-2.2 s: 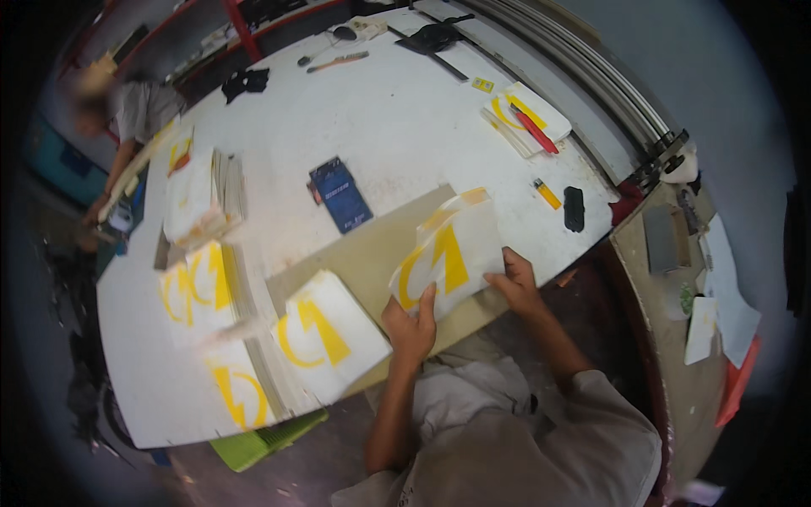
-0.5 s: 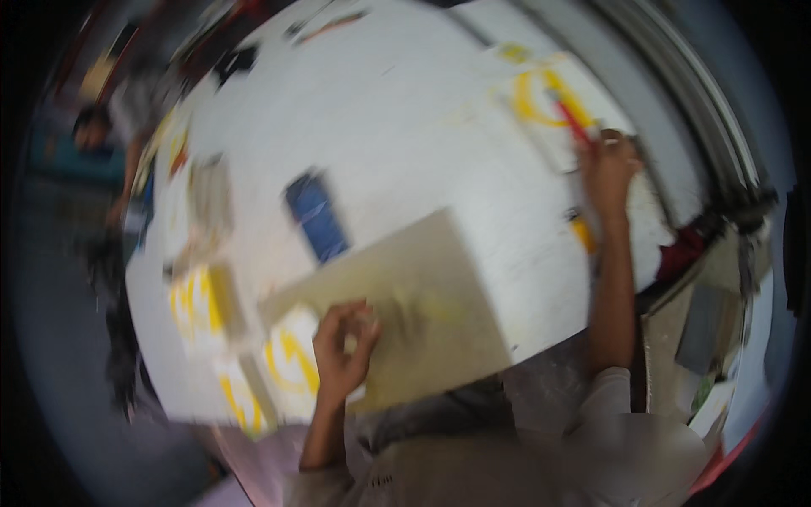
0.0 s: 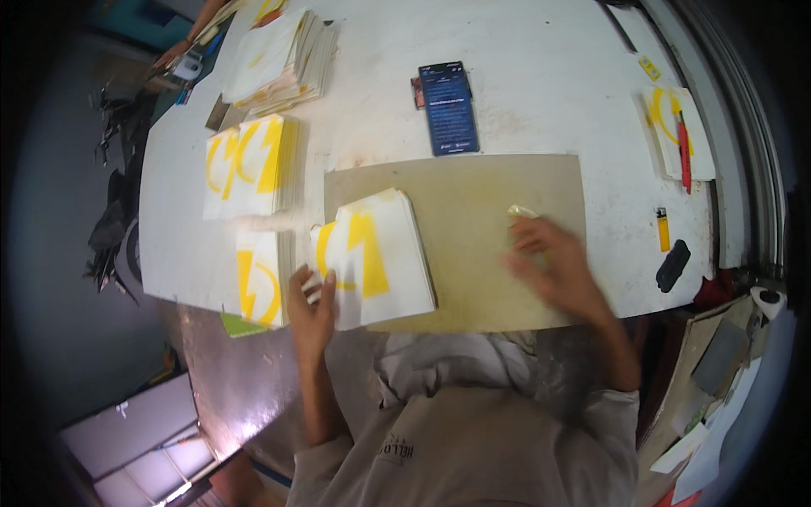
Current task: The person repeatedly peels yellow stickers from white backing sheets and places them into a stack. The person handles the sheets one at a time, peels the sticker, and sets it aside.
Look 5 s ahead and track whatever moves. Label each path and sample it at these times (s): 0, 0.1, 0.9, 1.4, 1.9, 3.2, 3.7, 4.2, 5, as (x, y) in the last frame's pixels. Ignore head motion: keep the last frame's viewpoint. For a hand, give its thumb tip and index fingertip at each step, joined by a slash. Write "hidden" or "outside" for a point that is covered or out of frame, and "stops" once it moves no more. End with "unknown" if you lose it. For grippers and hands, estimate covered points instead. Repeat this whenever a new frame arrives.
thick stack of white sheets with yellow logos: (374, 260) (373, 258) (381, 256) (392, 251) (392, 254) (393, 260) (491, 228) (573, 155) (581, 143)
translucent yellow plastic scraper: (522, 215) (515, 220) (506, 251) (450, 268) (449, 242) (442, 252) (584, 253) (602, 289) (607, 273)
left hand: (332, 277)/(307, 268) (341, 280)/(314, 270) (357, 277)/(330, 261) (367, 284)/(349, 266) (356, 277)/(343, 265) (372, 270)/(369, 265) (458, 235)/(452, 219) (571, 164)/(564, 170) (480, 296)/(483, 282)
right hand: (522, 246)/(528, 213) (501, 247)/(520, 212) (519, 261)/(535, 260) (455, 264)/(475, 257) (450, 270)/(468, 259) (448, 274)/(459, 249) (575, 278)/(582, 267) (601, 305)/(610, 292) (590, 208)/(597, 188)

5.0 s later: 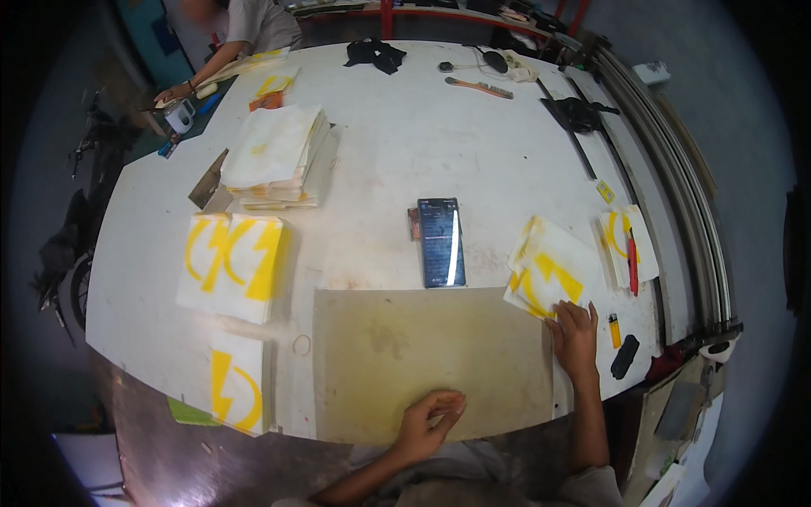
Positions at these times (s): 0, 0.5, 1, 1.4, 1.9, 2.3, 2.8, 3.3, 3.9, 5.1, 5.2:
white sheet with yellow lightning logo: (554, 274) (455, 363) (472, 366) (477, 370) (448, 381) (447, 372) (445, 369) (449, 347) (441, 344) (434, 352) (434, 350)
left hand: (460, 407)/(461, 395) (420, 356)/(432, 359) (410, 354)/(428, 360) (428, 367)/(436, 366) (393, 370)/(380, 352) (418, 366)/(418, 353) (405, 333)/(423, 343) (419, 390)/(421, 343) (414, 376)/(396, 355) (424, 416)/(427, 383) (427, 418)/(427, 382)
right hand: (552, 323)/(558, 307) (468, 410)/(468, 393) (526, 359)/(524, 360) (516, 375)/(502, 362) (492, 364)/(476, 363) (490, 355)/(476, 359) (489, 382)/(478, 368) (488, 354)/(477, 346) (476, 366)/(483, 357) (461, 422)/(469, 402) (437, 425)/(443, 405)

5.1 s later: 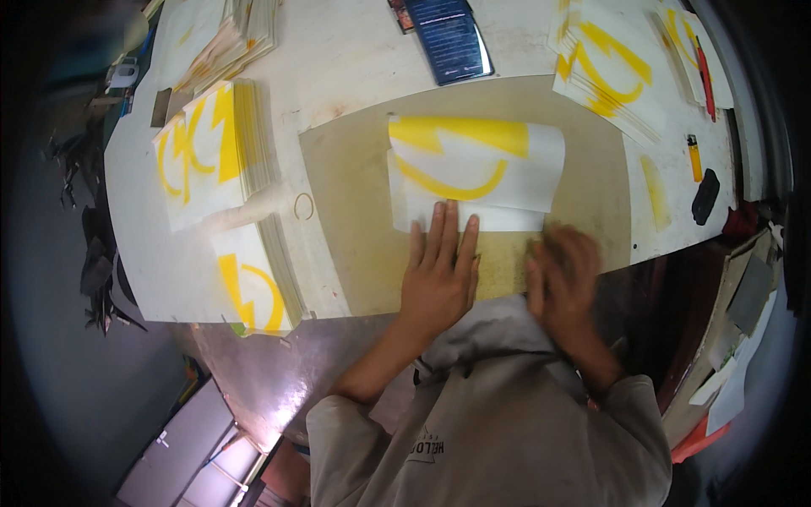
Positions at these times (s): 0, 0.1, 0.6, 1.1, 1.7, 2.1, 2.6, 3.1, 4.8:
white sheet with yellow lightning logo: (474, 174) (473, 171) (494, 180) (494, 174) (496, 171) (495, 170) (484, 166) (484, 188) (486, 191)
left hand: (475, 262)/(472, 217) (478, 264)/(471, 216) (470, 272)/(456, 236) (477, 257)/(471, 231) (475, 243)/(449, 127) (473, 249)/(443, 115) (466, 232)/(469, 181) (474, 265)/(469, 228) (508, 273)/(491, 224)
right hand: (520, 268)/(528, 240) (491, 274)/(496, 245) (506, 271)/(509, 243) (472, 210)/(469, 168) (469, 202)/(469, 122) (501, 234)/(519, 174) (524, 222)/(520, 186) (510, 265)/(511, 230) (531, 253)/(535, 219)

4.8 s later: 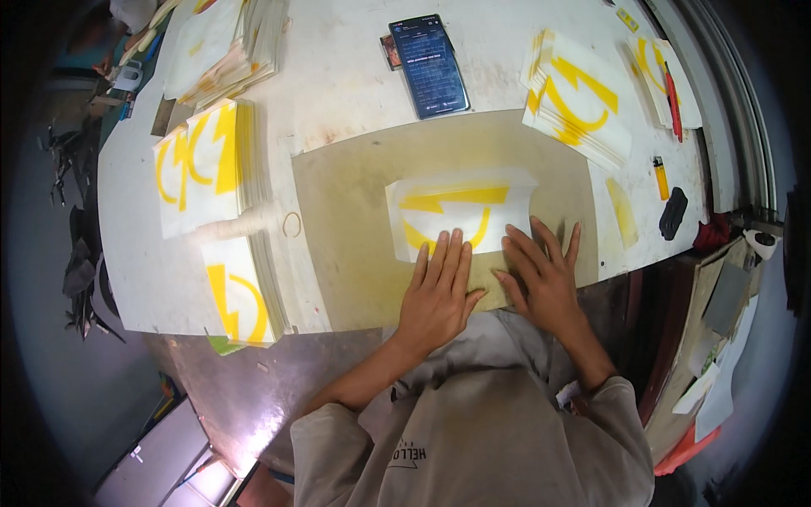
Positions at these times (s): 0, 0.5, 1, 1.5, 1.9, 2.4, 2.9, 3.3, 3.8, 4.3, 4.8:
translucent yellow plastic scraper: (622, 212) (622, 212) (622, 212) (588, 214) (541, 211) (501, 202) (475, 229) (467, 335) (465, 304) (478, 291) (465, 240)
white sheet with yellow lightning logo: (461, 215) (461, 215) (459, 218) (463, 220) (462, 218) (473, 221) (462, 227) (454, 241) (453, 246) (434, 221) (436, 218)
left hand: (482, 292)/(466, 246) (462, 259)/(463, 228) (461, 248)/(435, 191) (462, 252)/(427, 200) (461, 252)/(426, 199) (481, 250)/(452, 187) (457, 207)/(469, 171) (459, 273)/(454, 219) (463, 308)/(468, 248) (446, 280)/(444, 224) (461, 287)/(445, 218)
right hand: (503, 273)/(507, 241) (475, 182)/(476, 173) (520, 222)/(535, 183) (589, 238)/(602, 235) (529, 235)/(534, 222) (519, 221)/(525, 202) (487, 270)/(486, 256) (499, 345)/(493, 336) (499, 309)/(486, 292) (511, 301)/(515, 286) (493, 238)/(489, 219)

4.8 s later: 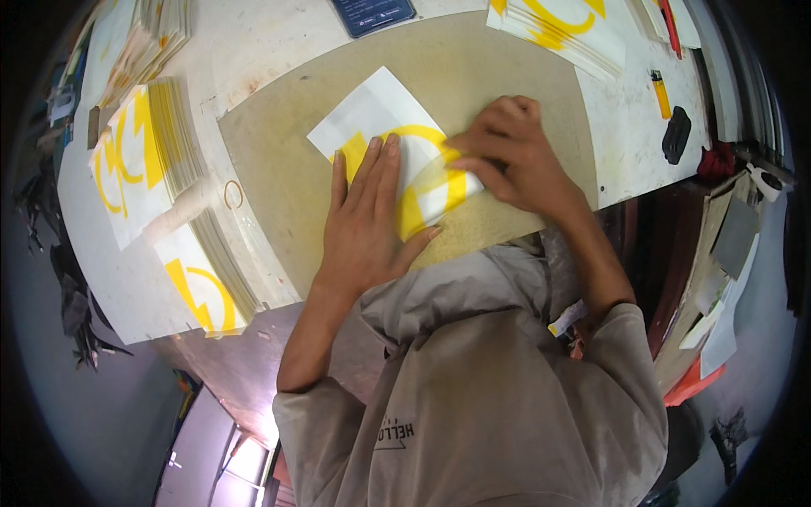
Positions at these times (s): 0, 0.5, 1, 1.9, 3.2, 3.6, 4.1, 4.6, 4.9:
translucent yellow plastic scraper: (431, 175) (456, 189) (482, 215) (556, 144) (534, 152) stops
white sheet with yellow lightning logo: (395, 152) (396, 153) (388, 157) (389, 153) (196, 283) stops
white sheet with yellow lightning logo: hidden hidden hidden hidden outside (556, 2) (392, 169) (421, 181) (420, 188)
left hand: (436, 229)/(404, 151) (428, 223)/(417, 159) (427, 224)/(454, 189) (443, 225)/(437, 180) (301, 351)/(295, 323) (435, 415)/(445, 407) (340, 184)/(354, 164) (324, 200)/(356, 189) (347, 192)/(364, 183)
right hand: (467, 167)/(459, 146) (494, 166)/(488, 149) (508, 233)/(508, 220) (570, 165)/(574, 151) (567, 63)/(575, 32) (581, 47)/(578, 30) (462, 224)/(457, 196) (520, 161)/(521, 161) (522, 173)/(523, 166)

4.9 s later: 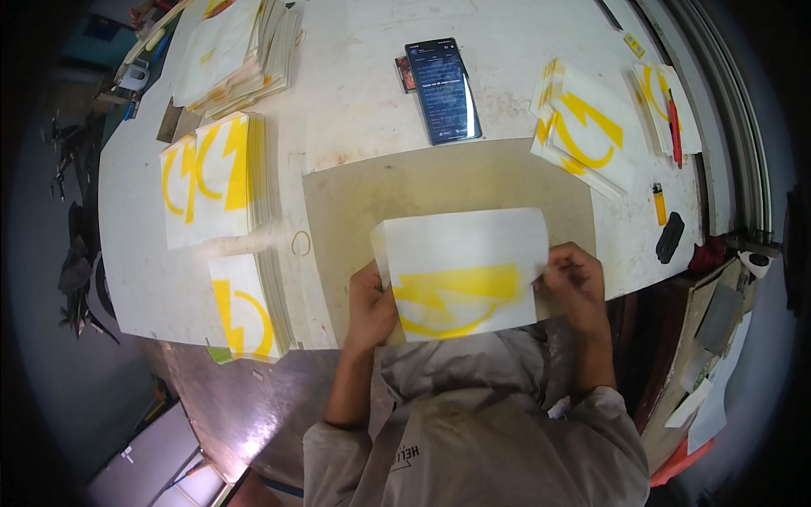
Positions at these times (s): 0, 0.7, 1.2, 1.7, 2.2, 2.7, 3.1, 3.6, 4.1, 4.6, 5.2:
white sheet with yellow lightning logo: (461, 274) (442, 273) (443, 249) (433, 217) (432, 231) (435, 232) (442, 235) (441, 228) (438, 227) (435, 225) (440, 248)
left hand: (402, 266)/(416, 262) (383, 284)/(395, 275) (398, 293)/(402, 238) (429, 287)/(420, 266) (432, 293)/(437, 269) (423, 321)/(410, 279) (433, 321)/(420, 280) (418, 286)/(393, 220) (413, 287)/(388, 188) (415, 269)/(413, 235) (429, 305)/(429, 282)
right hand: (539, 271)/(541, 267) (500, 262)/(489, 261) (494, 278)/(491, 252) (484, 243)/(490, 227) (477, 290)/(472, 273) (487, 306)/(488, 279) (426, 283)/(413, 259) (408, 245)/(398, 193) (475, 227)/(485, 178) (480, 257)/(470, 240) (480, 297)/(476, 277)

